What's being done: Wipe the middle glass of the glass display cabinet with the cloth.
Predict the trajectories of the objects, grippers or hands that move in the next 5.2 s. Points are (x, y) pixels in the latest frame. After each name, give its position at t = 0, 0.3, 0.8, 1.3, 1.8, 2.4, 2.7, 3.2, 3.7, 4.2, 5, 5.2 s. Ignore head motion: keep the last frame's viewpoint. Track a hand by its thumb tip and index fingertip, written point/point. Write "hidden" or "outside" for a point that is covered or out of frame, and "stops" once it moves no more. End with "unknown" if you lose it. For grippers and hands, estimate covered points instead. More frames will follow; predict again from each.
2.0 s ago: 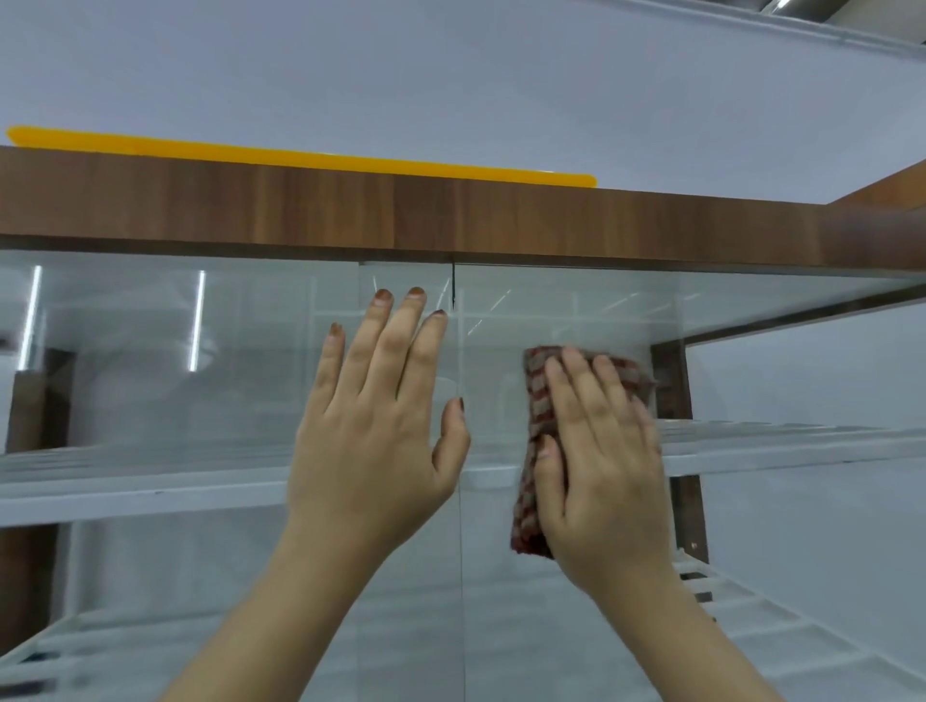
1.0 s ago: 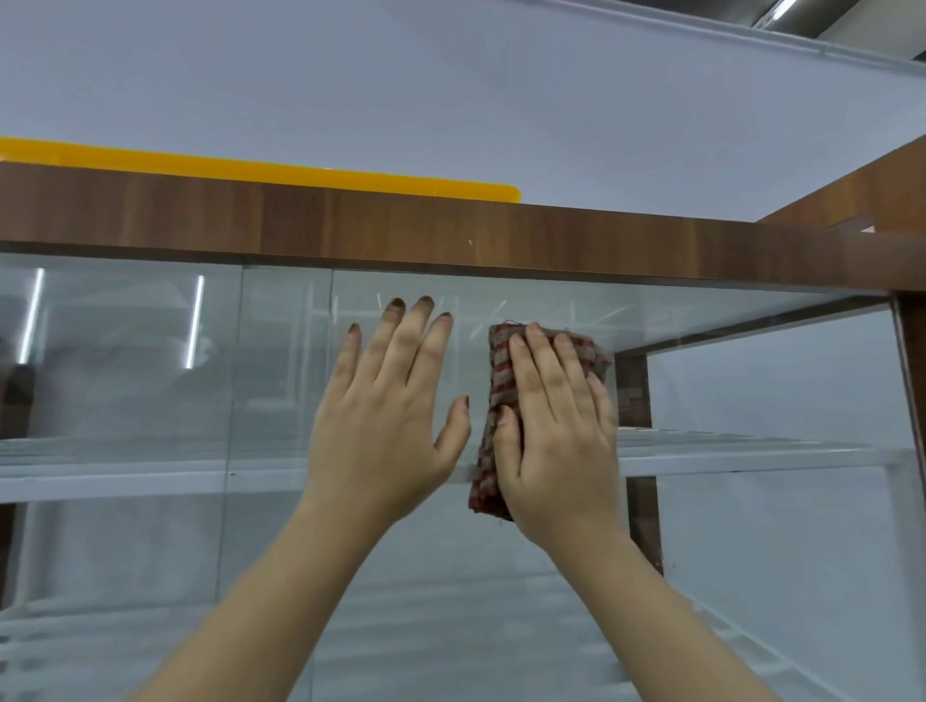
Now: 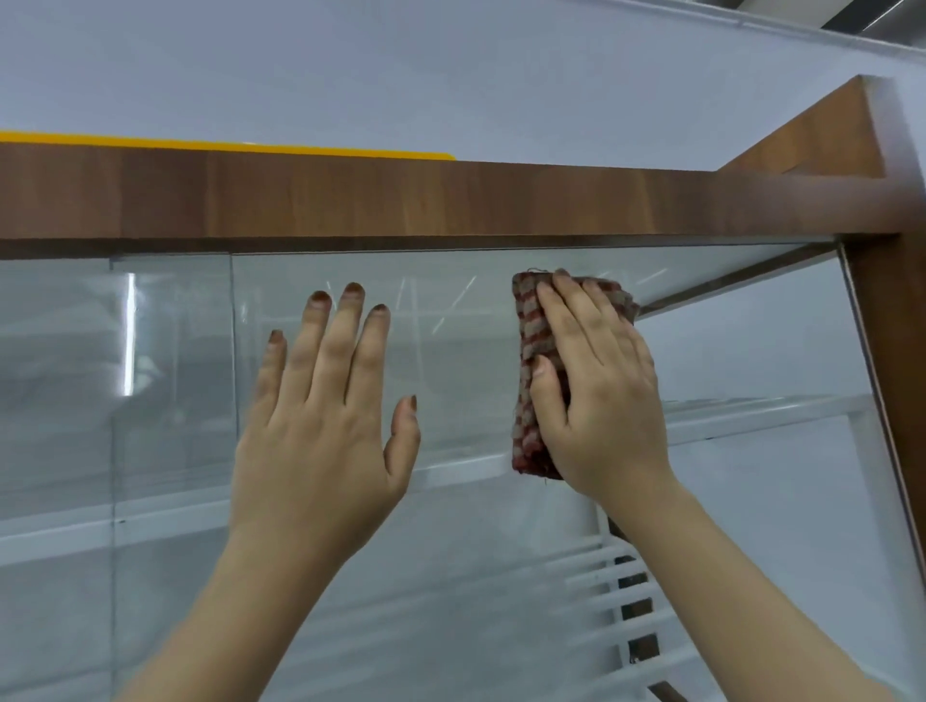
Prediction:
red and grey checked cloth: (569, 369) (662, 379) (668, 373) (746, 414) (807, 345) (845, 369) (783, 396) (452, 633) (424, 593) (434, 618) (596, 572) (609, 545)
left hand: (399, 394)/(365, 306) (403, 393)/(360, 311) (595, 376)/(557, 301) (594, 375)/(555, 299) (594, 378)/(554, 302) (596, 379)/(553, 306) (497, 447)/(460, 358) (307, 615)/(284, 510) (307, 615)/(276, 512) (305, 617)/(274, 512) (513, 587)/(474, 487) (521, 569)/(484, 478)
right hand: (545, 352)/(548, 285) (640, 363)/(637, 298) (645, 363)/(637, 294) (718, 404)/(708, 338) (787, 334)/(778, 276) (847, 346)/(826, 309) (792, 374)/(777, 333) (437, 614)/(417, 548) (395, 582)/(391, 496) (393, 611)/(406, 515) (555, 566)/(561, 482) (567, 541)/(572, 458)

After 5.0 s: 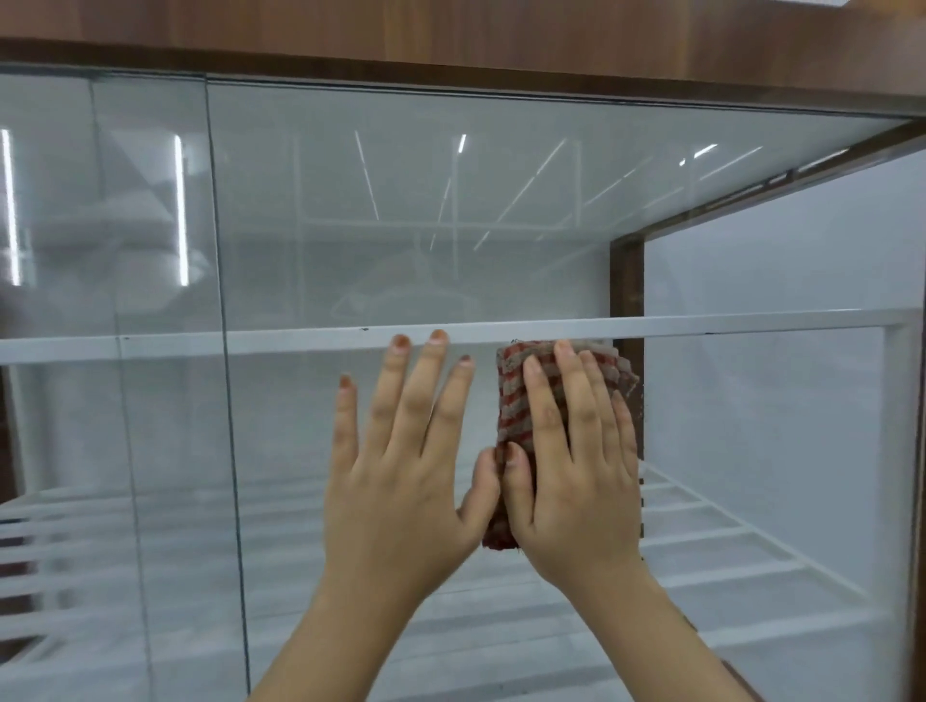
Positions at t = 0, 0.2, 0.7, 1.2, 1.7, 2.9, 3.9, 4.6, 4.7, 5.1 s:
red and grey checked cloth: (558, 437) (577, 417) (620, 466) (745, 426) (746, 428) (883, 446) (401, 630) (457, 617) (423, 642) (462, 581)
left hand: (478, 440)/(451, 348) (489, 429)/(464, 344) (487, 429)/(463, 342) (489, 427)/(459, 345) (650, 426)/(626, 342) (651, 424)/(627, 341) (293, 593)/(271, 514) stops
right hand: (520, 428)/(539, 354) (538, 410)/(555, 333) (578, 460)/(590, 383) (715, 420)/(735, 349) (705, 421)/(728, 346) (877, 430)/(881, 379) (408, 620)/(387, 563) (440, 605)/(455, 532) (401, 632)/(416, 553) (436, 570)/(447, 494)

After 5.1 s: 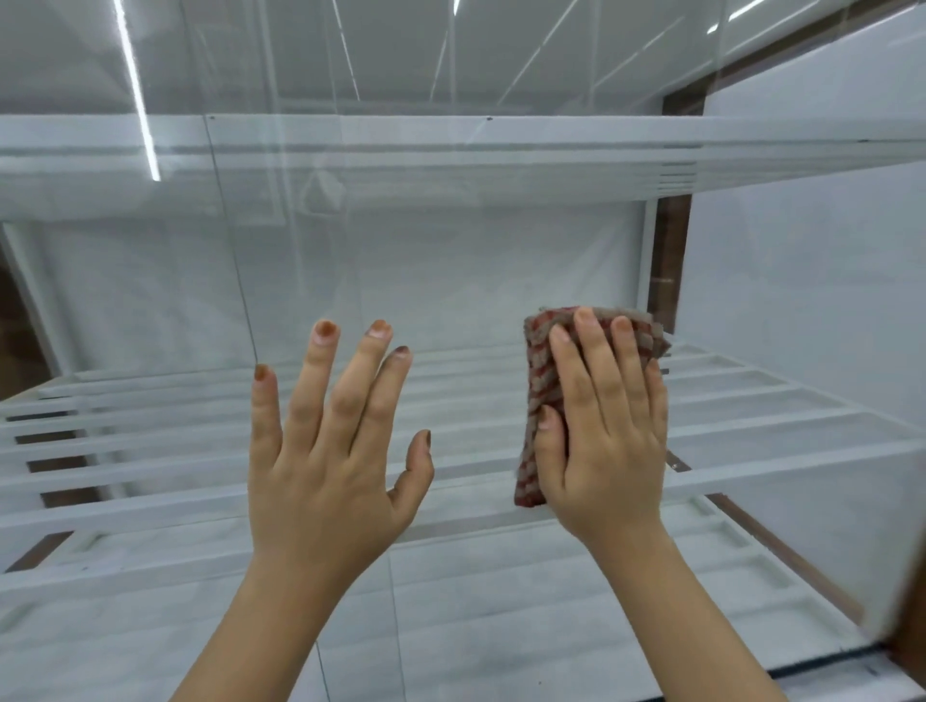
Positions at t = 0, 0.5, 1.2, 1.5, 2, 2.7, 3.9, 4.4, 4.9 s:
red and grey checked cloth: (586, 401) (634, 412) (741, 430) (706, 414) (823, 394) (905, 387) outside (621, 560) (550, 582)
left hand: (411, 412)/(382, 337) (483, 417)/(459, 335) (541, 413)/(527, 333) (541, 414)/(531, 336) (655, 408)/(633, 322) (723, 394)/(717, 321) (721, 415)/(731, 334) (490, 571)/(481, 490) (453, 596)/(436, 534)
right hand: (554, 394)/(567, 320) (600, 407)/(616, 336) (711, 425)/(726, 360) (669, 404)/(674, 337) (786, 389)/(803, 322) (869, 380)/(894, 316) outside (621, 552)/(601, 501) (517, 573)/(513, 531)

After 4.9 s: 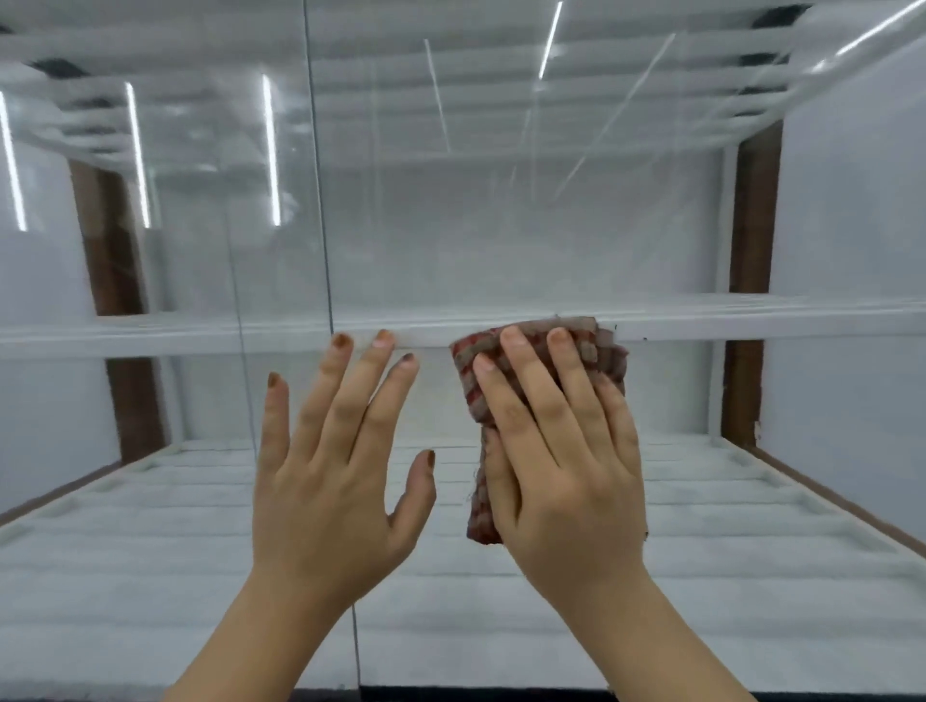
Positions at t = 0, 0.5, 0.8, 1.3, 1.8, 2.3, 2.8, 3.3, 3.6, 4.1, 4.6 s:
red and grey checked cloth: (543, 424) (534, 543) (539, 411) (531, 532) (736, 509) (777, 469) (741, 547) (924, 547) (920, 549) outside outside
left hand: (422, 441)/(403, 347) (427, 473)/(399, 362) (424, 471)/(399, 365) (425, 468)/(397, 364) (468, 491)/(427, 375) (627, 513)/(586, 407) (626, 516)/(587, 407) (628, 517)/(589, 408) (724, 538)/(677, 419) (758, 527)/(714, 419) (759, 531)/(715, 422)
right hand: (501, 413)/(494, 347) (478, 534)/(475, 452) (482, 404)/(479, 307) (478, 524)/(475, 441) (693, 497)/(713, 402) (740, 462)/(745, 361) (696, 534)/(703, 443) (887, 534)/(922, 438) (878, 536)/(914, 445) outside (898, 523)/(916, 427)

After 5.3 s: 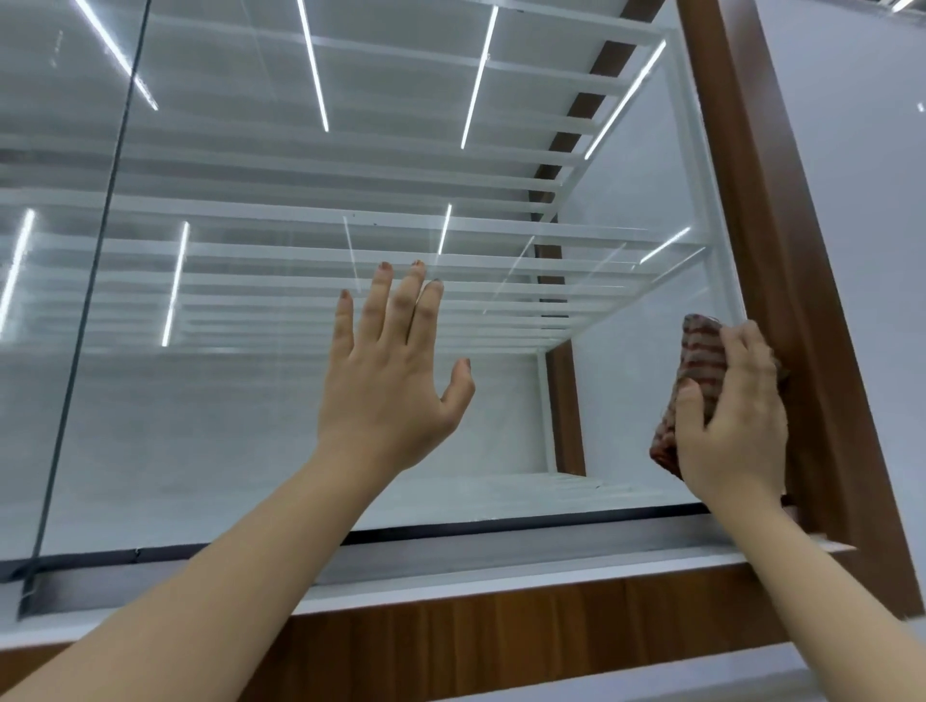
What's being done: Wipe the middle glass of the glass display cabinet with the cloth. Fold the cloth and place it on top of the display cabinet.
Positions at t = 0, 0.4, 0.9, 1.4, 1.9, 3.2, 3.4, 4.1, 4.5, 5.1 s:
red and grey checked cloth: (712, 397) (566, 363) (435, 394) (452, 385) (451, 379) outside outside outside outside outside
left hand: (462, 356)/(429, 281) (461, 355)/(432, 276) (395, 359)/(412, 310) (405, 379)/(415, 323) (397, 374)/(386, 336) outside outside outside outside outside
right hand: (691, 377)/(722, 326) (539, 346)/(576, 305) (409, 409)/(402, 352) (442, 409)/(455, 364) (492, 401)/(497, 357) outside outside outside outside outside

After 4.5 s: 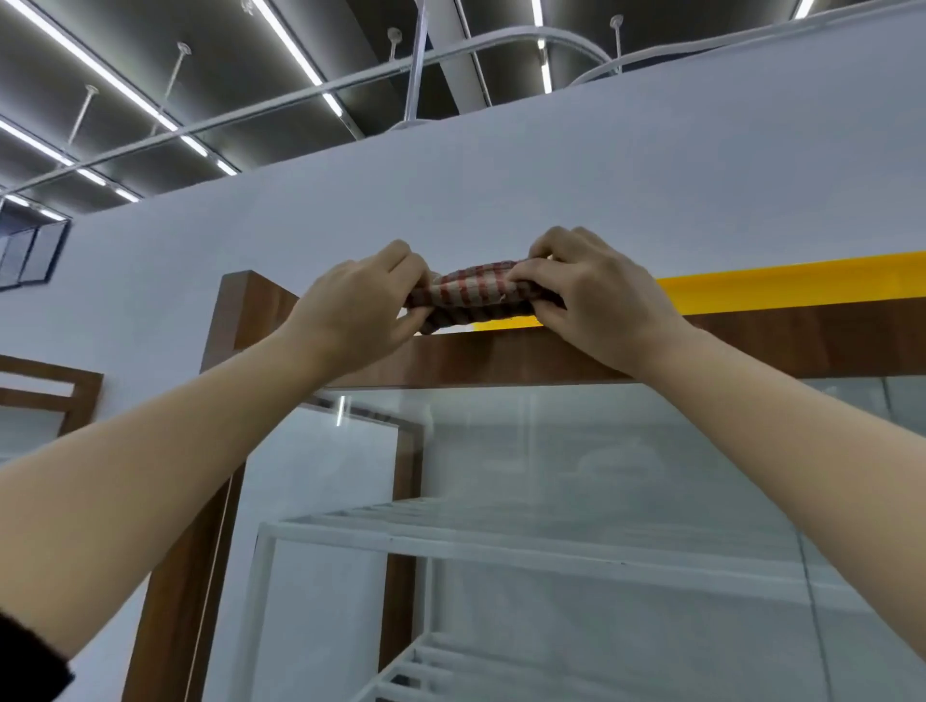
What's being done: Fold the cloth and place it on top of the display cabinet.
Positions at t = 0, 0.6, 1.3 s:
red and grey checked cloth: (477, 294) (466, 315) (464, 321)
left hand: (422, 307)/(412, 289) (416, 326)/(412, 321) (402, 333)/(417, 321)
right hand: (543, 296)/(521, 279) (505, 313)/(488, 300) (513, 327)/(493, 304)

